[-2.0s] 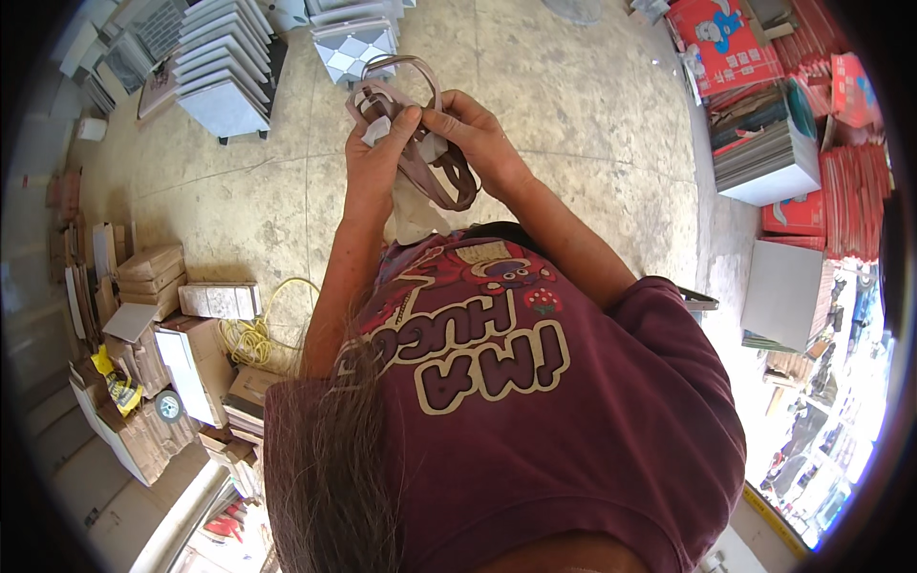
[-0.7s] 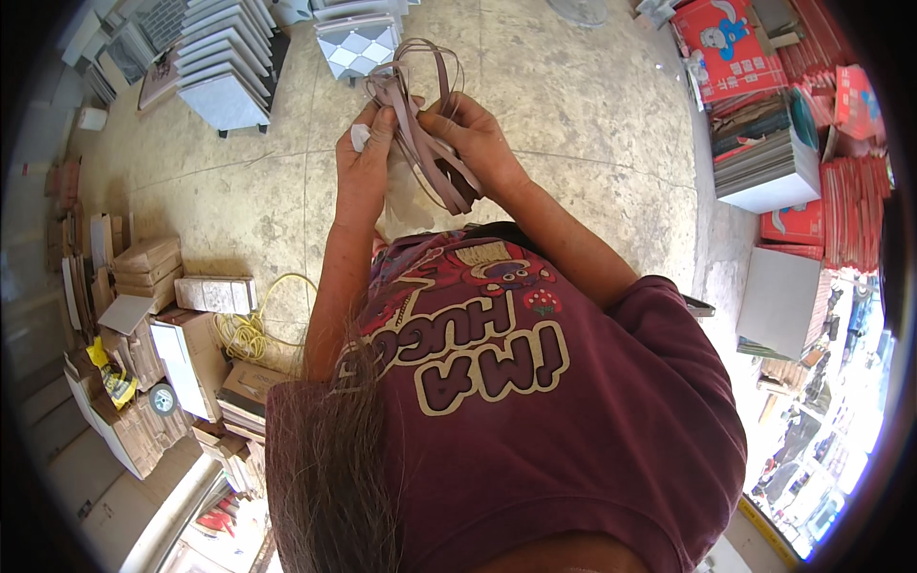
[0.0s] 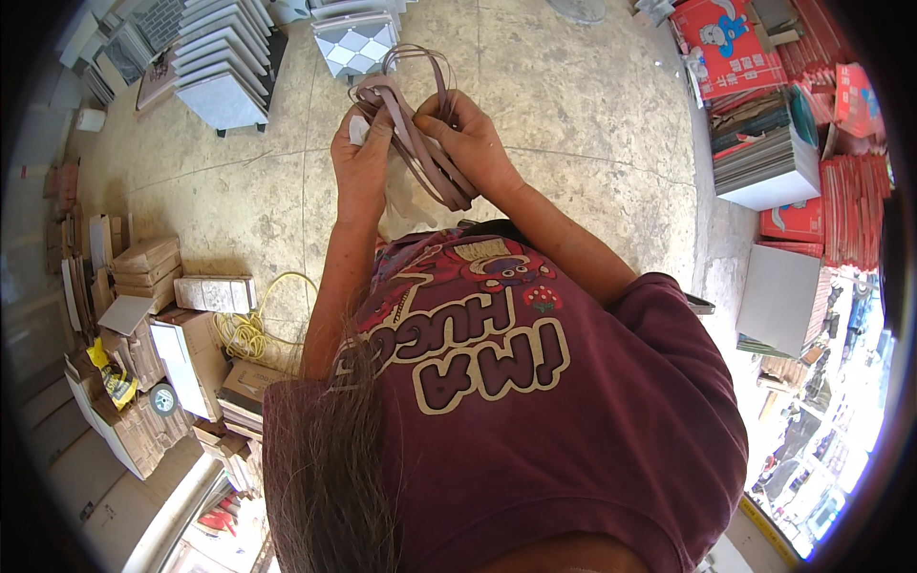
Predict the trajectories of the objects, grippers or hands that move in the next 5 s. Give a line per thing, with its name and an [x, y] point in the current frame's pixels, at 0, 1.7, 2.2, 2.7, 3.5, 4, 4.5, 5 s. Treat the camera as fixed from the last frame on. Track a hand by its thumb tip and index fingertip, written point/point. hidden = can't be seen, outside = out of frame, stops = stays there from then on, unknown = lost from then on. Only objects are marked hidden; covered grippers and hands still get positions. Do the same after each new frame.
coiled brown strap: [421, 135] [415, 130] [412, 132] [411, 133] [405, 137] [404, 143] [405, 143] [411, 137]
translucent plastic bag: [401, 195] [404, 204] [405, 205] [406, 206] [395, 199] [393, 199] [389, 175] [386, 159]
left hand: [387, 108]/[391, 98] [382, 112]/[380, 109] [382, 109]/[380, 97] [375, 105]/[379, 95] [351, 108]/[365, 101] [341, 107]/[365, 99] [366, 105]/[356, 96] [375, 114]/[363, 90]
right hand: [419, 121]/[424, 116] [415, 136]/[427, 123] [413, 139]/[422, 127] [419, 127]/[423, 124] [410, 130]/[410, 133] [409, 132]/[408, 133] [414, 132]/[421, 133] [420, 124]/[422, 113]

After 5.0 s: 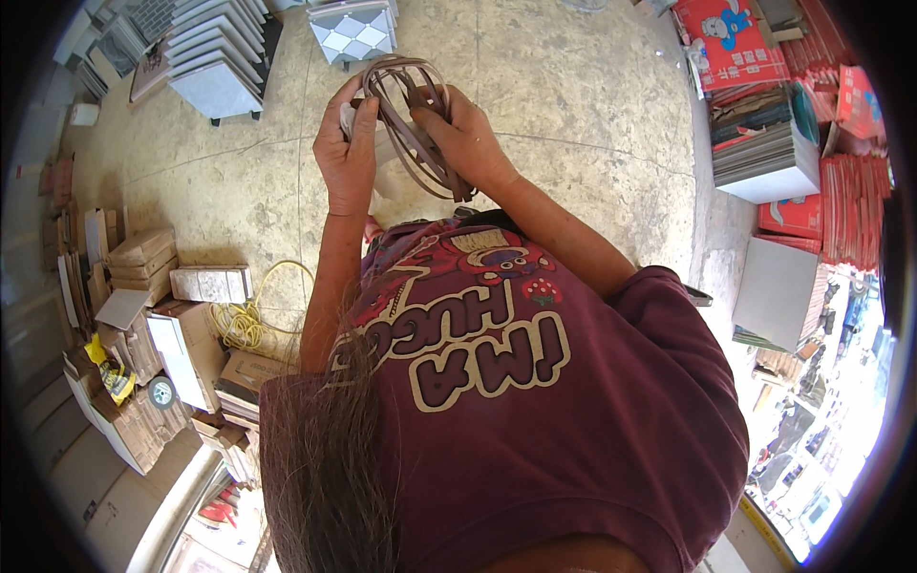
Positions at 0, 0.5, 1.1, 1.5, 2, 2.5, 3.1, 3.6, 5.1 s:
coiled brown strap: [410, 126] [424, 129] [427, 154] [430, 177] [447, 177] [400, 142] [404, 121] [404, 104] [430, 104]
translucent plastic bag: [384, 149] [380, 146] [373, 139] [290, 123] [304, 141] [343, 228] [372, 215] [393, 194] [435, 179]
left hand: [373, 102]/[360, 78] [384, 118]/[368, 78] [371, 159]/[392, 68] [387, 178]/[403, 134] [406, 172]/[394, 158] [399, 164]/[391, 177] [402, 134]/[407, 143] [394, 112]/[407, 113] [436, 123]/[422, 104]
right hand: [419, 112]/[421, 101] [423, 110]/[419, 98] [418, 133]/[417, 131] [412, 160]/[411, 155] [425, 157]/[420, 161] [442, 146]/[408, 101] [422, 116]/[418, 109] [429, 98]/[418, 102] [410, 117]/[422, 117]

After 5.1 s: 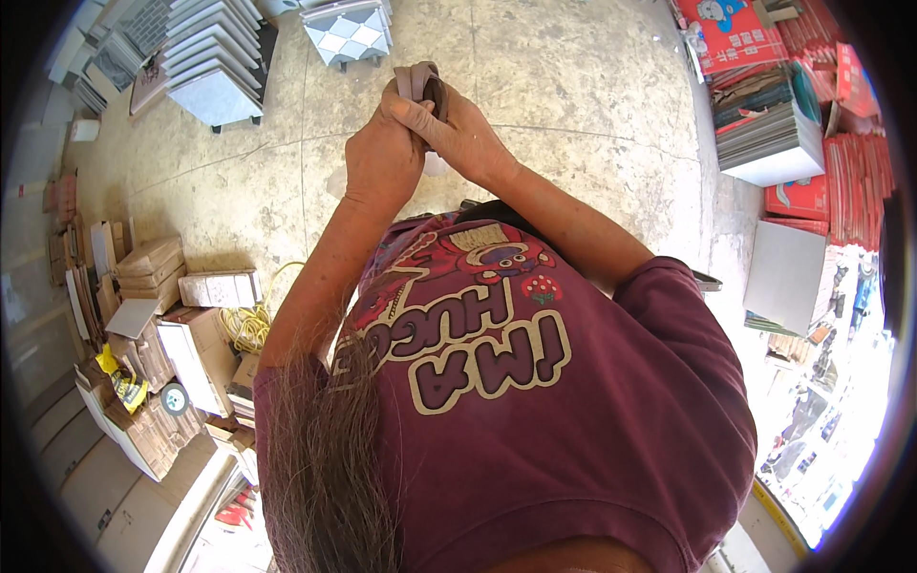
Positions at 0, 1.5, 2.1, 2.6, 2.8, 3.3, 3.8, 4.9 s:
coiled brown strap: [420, 92] [461, 64] [472, 68] [500, 68] [482, 76] [443, 103] [456, 82] [472, 72]
translucent plastic bag: [430, 166] [451, 148] [436, 165] [381, 129] [371, 122] [354, 104] [405, 108] [437, 138]
left hand: [427, 110]/[412, 92] [462, 112]/[431, 62] [451, 126]/[441, 131] [327, 81]/[361, 78] [300, 89]/[332, 73] [275, 104]/[301, 75] [301, 100]/[290, 105] [427, 96]/[423, 101]
right hand: [399, 105]/[414, 106] [445, 54]/[443, 56] [458, 54]/[452, 50] [484, 56]/[486, 55] [462, 65]/[464, 64] [420, 106]/[427, 96] [443, 93]/[457, 75] [477, 48]/[461, 51]

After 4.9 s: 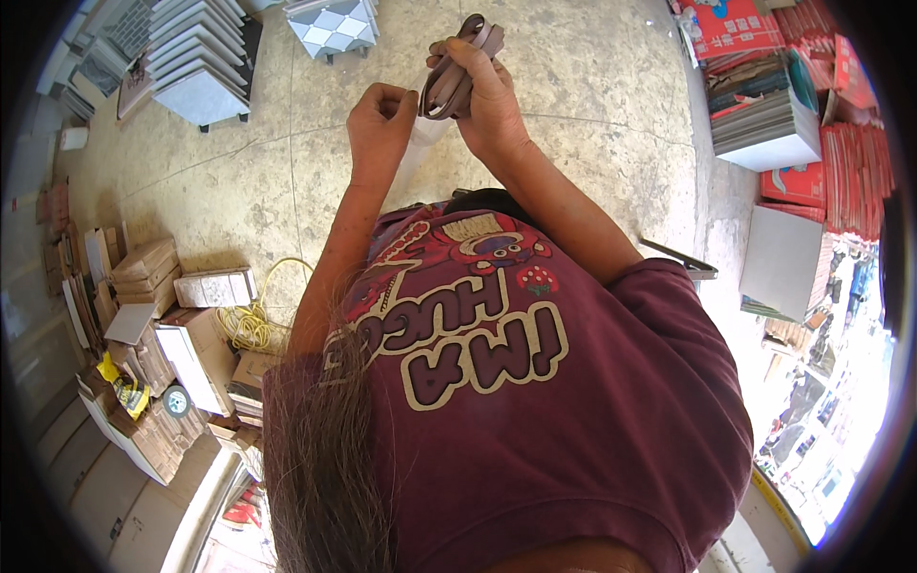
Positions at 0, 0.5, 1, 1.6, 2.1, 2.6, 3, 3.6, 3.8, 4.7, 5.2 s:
coiled brown strap: [456, 72] [456, 68] [450, 71] [471, 69] [474, 69] [468, 74] [460, 74] [456, 76] [454, 77] [450, 79] [436, 78]
translucent plastic bag: [421, 140] [429, 142] [427, 140] [445, 138] [456, 147] [457, 139] [446, 145] [444, 147] [441, 147] [432, 153] [421, 166]
left hand: [411, 95]/[406, 101] [417, 91]/[417, 98] [415, 95]/[417, 86] [429, 97]/[424, 92] [439, 102]/[427, 87] [429, 107]/[421, 89] [423, 112]/[413, 88] [420, 114]/[410, 91] [416, 113]/[407, 92] [416, 110]/[408, 86] [421, 108]/[411, 75]
right hand: [461, 46]/[444, 49] [447, 53]/[439, 43] [436, 60]/[439, 61] [484, 38]/[457, 39] [491, 43]/[462, 41] [479, 49]/[460, 49] [457, 55]/[456, 53] [448, 61]/[450, 56] [444, 63]/[448, 59] [429, 74]/[444, 75] [413, 86]/[426, 83]

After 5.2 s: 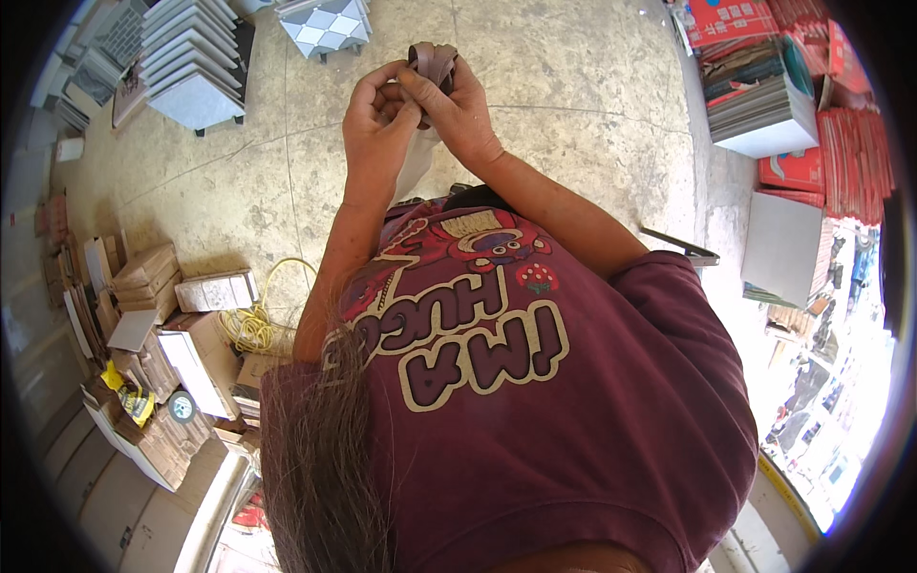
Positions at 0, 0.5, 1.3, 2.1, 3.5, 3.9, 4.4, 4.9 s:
coiled brown strap: [431, 67] [408, 86] [387, 97] [381, 102] [341, 103] [360, 101] [390, 103] [411, 121]
translucent plastic bag: [418, 155] [416, 155] [412, 156] [435, 139] [385, 100] [396, 138] [416, 153] [434, 167]
left hand: [417, 97]/[406, 65] [428, 86]/[404, 67] [389, 80]/[389, 66] [387, 88]/[383, 75] [367, 76]/[354, 66] [385, 91]/[371, 70] [398, 103]/[385, 78] [424, 131]/[397, 86]
right hand: [408, 75]/[421, 72] [404, 102]/[409, 71] [392, 115]/[392, 50] [422, 81]/[425, 74] [380, 117]/[390, 107] [390, 108]/[396, 91] [385, 132]/[380, 87] [407, 146]/[392, 109]

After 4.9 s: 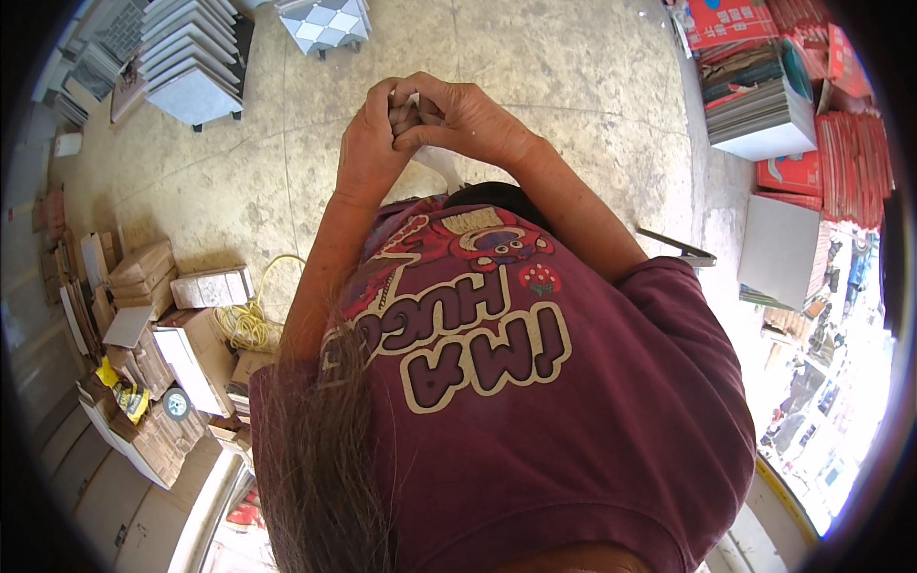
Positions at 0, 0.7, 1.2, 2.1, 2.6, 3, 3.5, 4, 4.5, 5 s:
coiled brown strap: [410, 115] [415, 114] [421, 102] [409, 106] [410, 105] [405, 95] [403, 93] [397, 84] [375, 97] [390, 97]
translucent plastic bag: [433, 162] [433, 165] [417, 134] [375, 72] [376, 60] [379, 51] [363, 55] [347, 55] [332, 64] [351, 60]
left hand: [423, 125]/[397, 80] [425, 128]/[398, 65] [416, 117]/[404, 63] [386, 88]/[381, 87] [391, 90]/[386, 84] [368, 78]/[354, 69] [370, 79]/[385, 58] [401, 75]/[379, 60] [375, 79]/[364, 70] [387, 79]/[373, 70]
right hand: [406, 140]/[392, 102] [419, 134]/[410, 102] [435, 126]/[426, 91] [428, 132]/[416, 100] [425, 128]/[419, 99] [426, 122]/[422, 96] [422, 125]/[423, 99] [412, 129]/[427, 108] [418, 106]/[424, 69] [426, 107]/[425, 95]

